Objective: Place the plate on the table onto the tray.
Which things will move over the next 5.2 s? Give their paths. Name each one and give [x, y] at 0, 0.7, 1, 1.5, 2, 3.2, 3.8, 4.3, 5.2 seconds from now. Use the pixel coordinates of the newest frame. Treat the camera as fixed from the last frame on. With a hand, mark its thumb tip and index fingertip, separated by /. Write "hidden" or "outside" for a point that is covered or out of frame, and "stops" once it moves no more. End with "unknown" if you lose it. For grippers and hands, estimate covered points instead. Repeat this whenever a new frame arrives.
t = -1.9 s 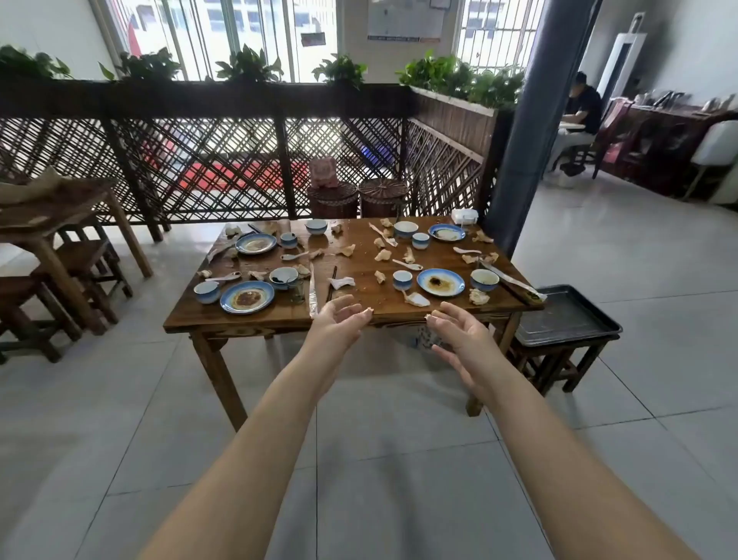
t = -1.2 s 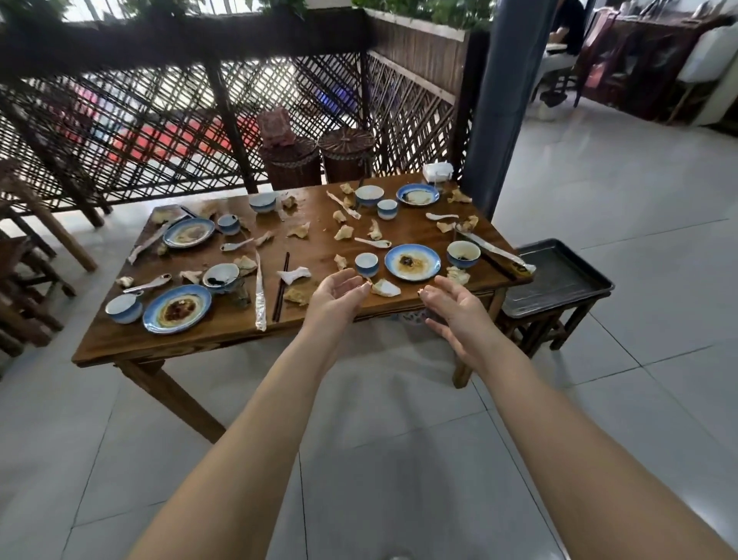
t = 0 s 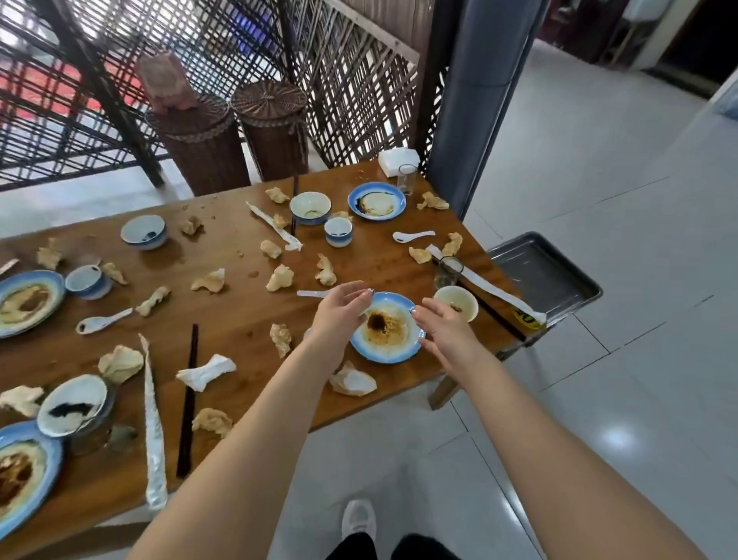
blue-rimmed plate with dark sauce spot: [386, 328] [386, 328] [386, 327] [384, 327] [375, 291] [382, 193] [375, 198] [378, 203] [380, 196]
left hand: [370, 290]/[366, 286] [361, 295]/[348, 311] [358, 304]/[349, 317] [357, 305]/[348, 312] [344, 268]/[337, 272] [355, 182]/[349, 184] [349, 189]/[346, 192] stops
right hand: [410, 308]/[420, 300] [420, 321]/[432, 329] [416, 327]/[420, 331] [417, 329]/[423, 328] [412, 294]/[422, 293] [409, 189]/[414, 191] [402, 196]/[401, 202] [408, 194]/[412, 198] [409, 196]/[413, 195]

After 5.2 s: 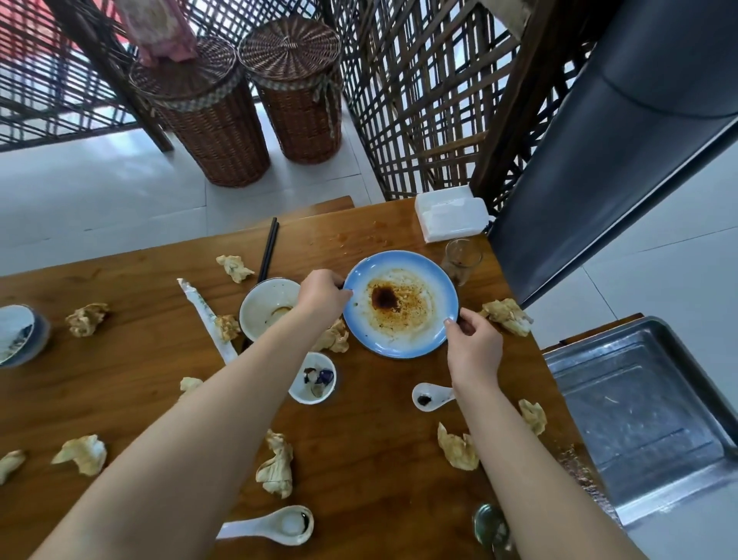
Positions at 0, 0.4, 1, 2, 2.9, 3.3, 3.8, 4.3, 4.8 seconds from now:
blue-rimmed plate with dark sauce spot: [400, 304] [374, 328] outside hidden outside outside outside outside outside
left hand: [350, 287]/[343, 283] [303, 329]/[308, 318] outside unknown
right hand: [453, 316]/[462, 305] [440, 321]/[451, 306] [134, 535]/[174, 465] unknown

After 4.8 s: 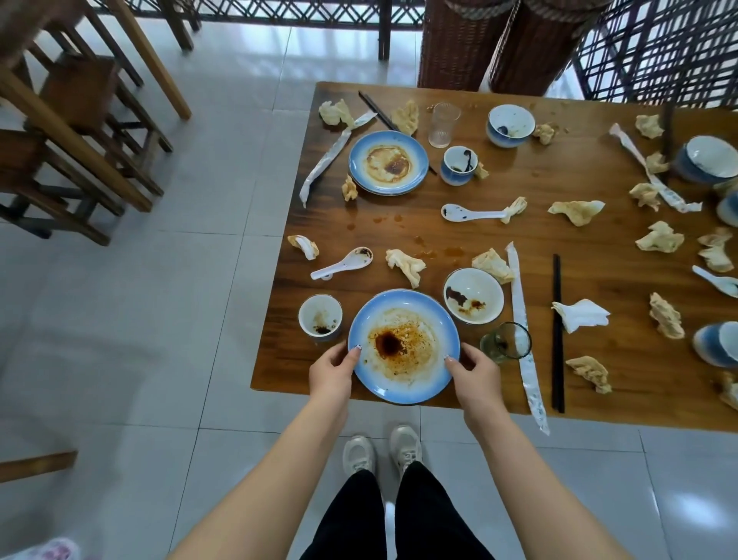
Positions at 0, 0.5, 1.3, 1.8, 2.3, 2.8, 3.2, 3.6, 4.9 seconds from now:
blue-rimmed plate with dark sauce spot: [404, 346] [394, 305] [401, 164] [398, 145] [392, 153] [389, 156] [388, 157] [389, 158] [503, 144]
left hand: [356, 346]/[346, 343] [336, 306]/[328, 300] [349, 159]/[345, 164] [357, 135]/[348, 142] [357, 142]/[347, 144] [356, 144]/[346, 140] [357, 142]/[348, 140] [357, 143]/[348, 139] [460, 119]/[452, 105]
right hand: [449, 358]/[462, 344] [451, 311]/[462, 293] [456, 169]/[451, 163] [438, 144]/[435, 151] [429, 157]/[435, 158] [423, 165]/[427, 165] [422, 161]/[433, 164] [420, 165]/[427, 168] [555, 164]/[579, 158]

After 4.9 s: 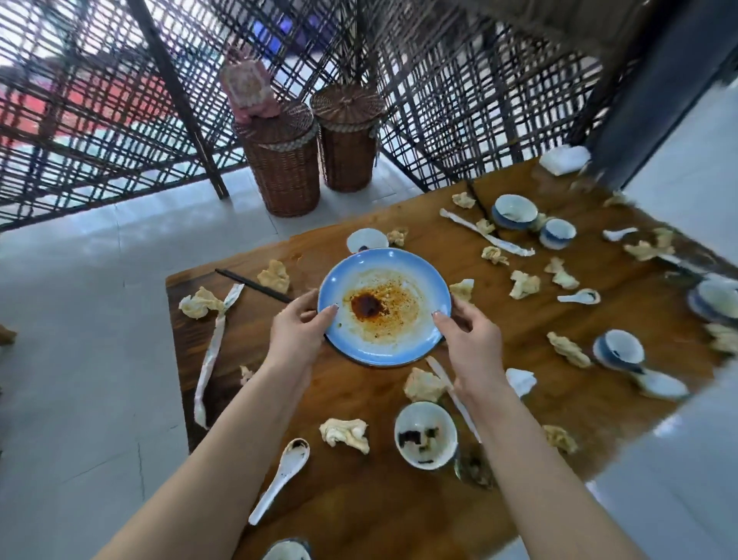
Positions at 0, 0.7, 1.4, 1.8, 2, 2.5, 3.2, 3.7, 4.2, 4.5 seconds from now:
blue-rimmed plate with dark sauce spot: [384, 307] outside outside outside outside outside outside outside [714, 255] [682, 270]
left hand: [336, 304]/[321, 287] outside outside outside outside outside outside outside [704, 264]/[687, 263] [674, 280]/[658, 278]
right hand: [437, 311]/[449, 291] outside outside outside outside outside outside outside [727, 250]/[718, 245] [696, 265]/[685, 261]

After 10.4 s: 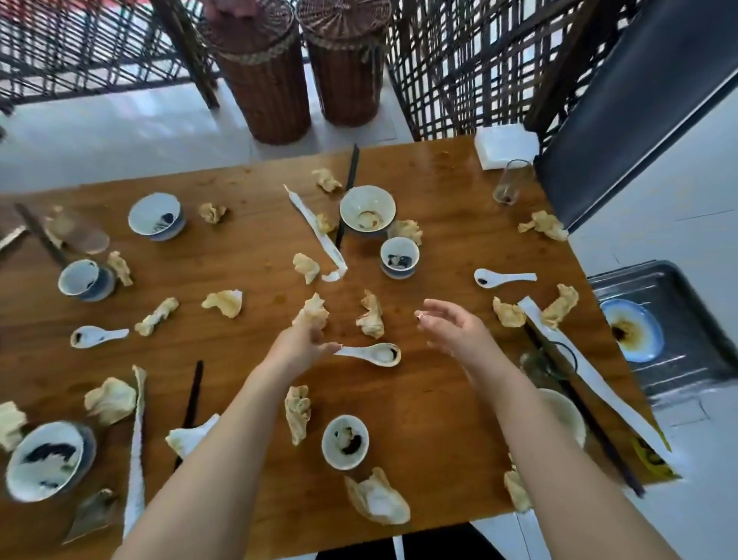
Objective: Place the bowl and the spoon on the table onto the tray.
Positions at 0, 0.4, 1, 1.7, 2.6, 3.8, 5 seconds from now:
white ceramic spoon with brown stain: [372, 353] [374, 355] [435, 317] [472, 310] [493, 348] [545, 451] [547, 434]
white ceramic spoon with dark spot: [500, 277] [500, 277] [499, 278] [492, 283] [529, 290] [547, 435] [551, 455]
left hand: [339, 344]/[325, 336] [344, 357]/[336, 362] [408, 331]/[408, 343] [452, 330]/[454, 339] [472, 375]/[478, 386] [550, 492]/[552, 505] [534, 434]/[499, 431]
right hand: [416, 312]/[420, 299] [437, 305]/[440, 297] [528, 276]/[531, 264] [523, 284]/[526, 282] [550, 317]/[552, 321] [550, 459]/[544, 466] [624, 464]/[585, 487]

